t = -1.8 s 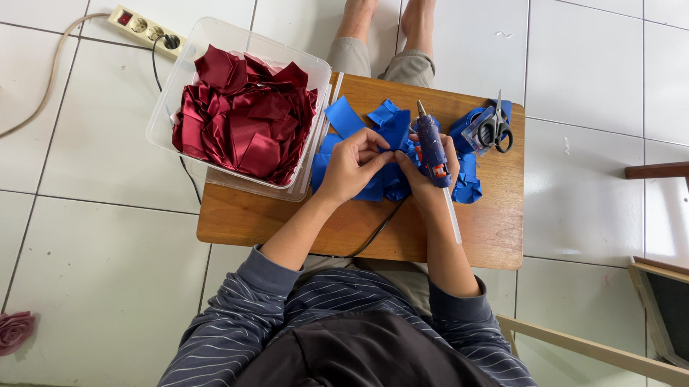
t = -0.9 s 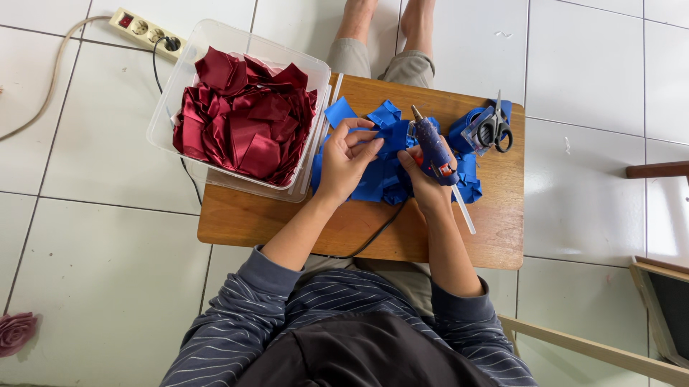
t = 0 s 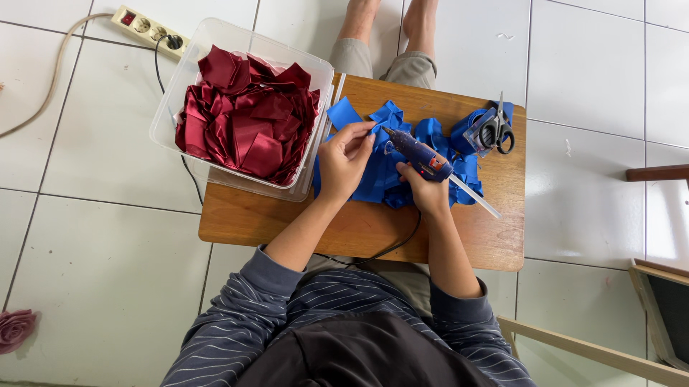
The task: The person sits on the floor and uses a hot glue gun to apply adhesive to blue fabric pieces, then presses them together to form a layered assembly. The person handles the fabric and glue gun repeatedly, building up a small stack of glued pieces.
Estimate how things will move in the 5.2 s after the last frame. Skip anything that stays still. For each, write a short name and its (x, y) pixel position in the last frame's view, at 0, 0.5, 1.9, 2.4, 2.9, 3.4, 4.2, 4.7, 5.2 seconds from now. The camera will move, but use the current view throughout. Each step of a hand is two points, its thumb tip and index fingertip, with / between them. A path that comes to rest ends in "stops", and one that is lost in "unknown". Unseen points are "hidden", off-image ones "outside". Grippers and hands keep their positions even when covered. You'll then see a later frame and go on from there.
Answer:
dark blue hot glue gun: (419, 155) (438, 145) (429, 149) (430, 150) (432, 151) (435, 147) (448, 140) (439, 141) (462, 137)
blue satin ribbon piece: (381, 134) (392, 148) (394, 160) (396, 159) (399, 160) (397, 159) (404, 149) (405, 149) (412, 141)
left hand: (372, 133)/(375, 124) (379, 145)/(385, 131) (391, 151)/(388, 164) (392, 151)/(385, 168) (396, 155)/(387, 171) (391, 151)/(385, 177) (388, 141)/(396, 144) (399, 142)/(411, 144) (390, 133)/(401, 132)
right hand: (394, 162)/(401, 170) (407, 150)/(417, 144) (403, 156)/(417, 158) (399, 153)/(418, 157) (401, 153)/(419, 158) (401, 154)/(422, 155) (417, 146)/(432, 151) (408, 146)/(426, 147) (437, 131)/(439, 137)

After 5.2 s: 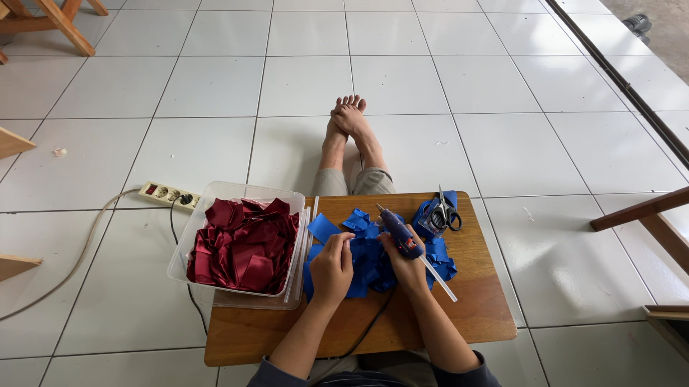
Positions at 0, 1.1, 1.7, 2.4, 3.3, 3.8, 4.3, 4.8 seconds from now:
blue satin ribbon piece: hidden hidden hidden (355, 259) (359, 245) (365, 252) (360, 245) (353, 242)
left hand: (346, 240)/(354, 238) (346, 246)/(344, 246) (344, 252)/(345, 249) (334, 255)/(349, 253) (353, 246)/(356, 233) (356, 247)/(353, 246) (353, 240)/(357, 236) (343, 236)/(348, 224)
right hand: (380, 232)/(384, 236) (370, 242)/(383, 239) (373, 241)/(385, 241) (374, 237)/(379, 240) (360, 259)/(371, 250) (368, 246)/(378, 243) (382, 236)/(377, 238) (380, 248)/(382, 254)

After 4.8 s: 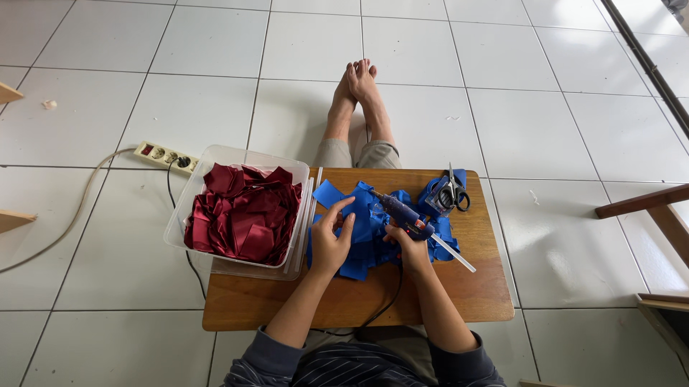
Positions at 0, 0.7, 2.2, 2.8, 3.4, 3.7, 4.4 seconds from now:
blue satin ribbon piece: (358, 217) (359, 219) (367, 225) (367, 227) (343, 207) (346, 209) (368, 221)
left hand: (349, 211)/(354, 198) (351, 214)/(354, 195) (368, 229)/(359, 217) (377, 233)/(376, 219) (340, 203)/(334, 214) (346, 203)/(338, 216) (360, 221)/(348, 222)

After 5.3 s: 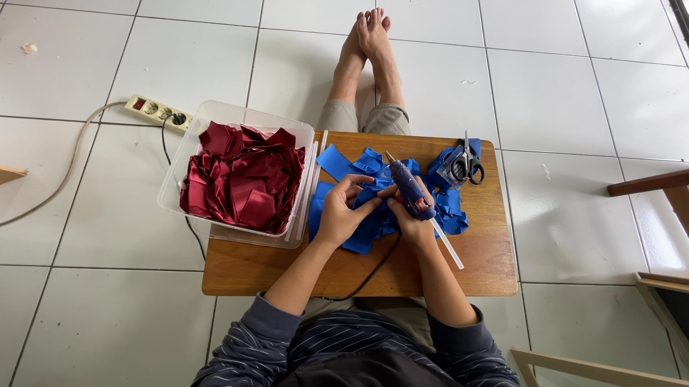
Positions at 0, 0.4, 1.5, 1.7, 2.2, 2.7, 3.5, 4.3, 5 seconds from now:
blue satin ribbon piece: (371, 196) (372, 199) (357, 161) (356, 160) (370, 172) (376, 178) (373, 181) (378, 177) (371, 177)
left hand: (381, 201)/(374, 180) (382, 206)/(376, 188) (353, 180)/(355, 164) (355, 180)/(356, 165) (365, 188)/(363, 174) (372, 194)/(372, 183) (371, 193)/(368, 187) (375, 193)/(364, 184) (364, 185)/(358, 169)
right hand: (387, 200)/(398, 195) (383, 192)/(397, 196) (381, 203)/(386, 206) (383, 203)/(388, 204) (375, 200)/(391, 192) (381, 191)/(394, 191) (376, 195)/(392, 186) (385, 188)/(396, 193) (385, 188)/(395, 193)

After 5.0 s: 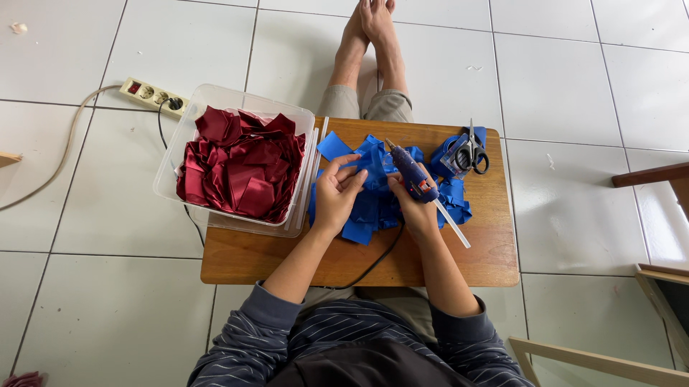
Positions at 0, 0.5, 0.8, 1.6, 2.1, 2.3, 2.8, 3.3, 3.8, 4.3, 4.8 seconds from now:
dark blue hot glue gun: (411, 173) (398, 184) (399, 180) (412, 179) (403, 184) (404, 185) (411, 177) (415, 175) (424, 166) (423, 166) (435, 169)
blue satin ribbon piece: (372, 164) (364, 159) (362, 160) (377, 183) (372, 196) (373, 196) (380, 186) (384, 182) hidden hidden hidden
blue satin ribbon piece: (335, 147) (335, 147) (335, 147) (335, 147) (335, 147) (335, 147) (335, 147) (335, 147) (335, 147) (335, 147) (380, 168)
left hand: (365, 173)/(360, 157) (356, 169)/(356, 158) (352, 169)/(354, 160) (373, 181)/(375, 200) (364, 172)/(372, 194) (372, 177)/(374, 194) (378, 180)/(379, 191) (375, 179)/(378, 186) (362, 178)/(363, 176) (361, 178)/(360, 170) (369, 176)/(382, 177)
right hand: (388, 176)/(398, 182) (380, 196)/(387, 200) (381, 192)/(387, 195) (388, 182)/(403, 183) (385, 186)/(396, 186) (386, 186)/(398, 188) (386, 181)/(402, 183) (393, 175)/(407, 180) (410, 174)/(417, 173) (404, 173)/(418, 172) (405, 170)/(418, 177)

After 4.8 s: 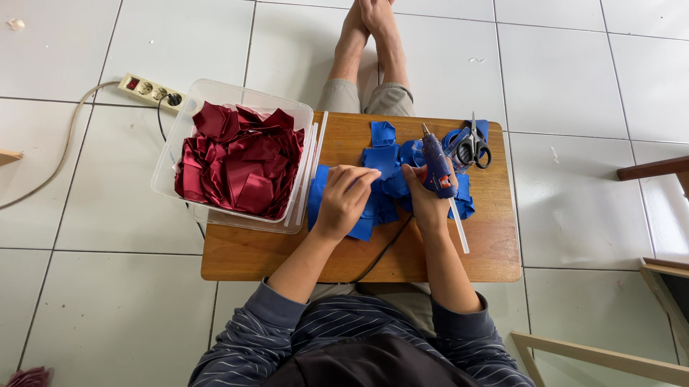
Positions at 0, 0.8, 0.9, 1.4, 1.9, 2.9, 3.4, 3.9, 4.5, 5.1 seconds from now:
dark blue hot glue gun: (436, 163) (422, 166) (423, 166) (407, 174) (428, 162) (412, 173) (422, 172) (408, 175) (427, 163) (430, 162)
blue satin ribbon piece: (378, 163) (387, 181) (381, 176) (361, 168) (380, 176) (372, 175) (372, 174) (356, 158) (376, 164) (383, 164)
left hand: (368, 171)/(382, 172) (382, 179)/(385, 173) (374, 172)/(376, 167) (352, 162)/(358, 144) (375, 176)/(372, 158) (374, 179)/(360, 168) (359, 164)/(356, 164) (341, 155)/(335, 163) (361, 163)/(351, 170) (370, 166)/(374, 174)
right hand: (405, 165)/(419, 171) (392, 171)/(409, 173) (396, 165)/(407, 173) (389, 182)/(394, 190) (391, 170)/(408, 172) (379, 182)/(398, 180) (397, 168)/(404, 176) (387, 182)/(394, 190) (391, 170)/(406, 172) (396, 167)/(412, 170)

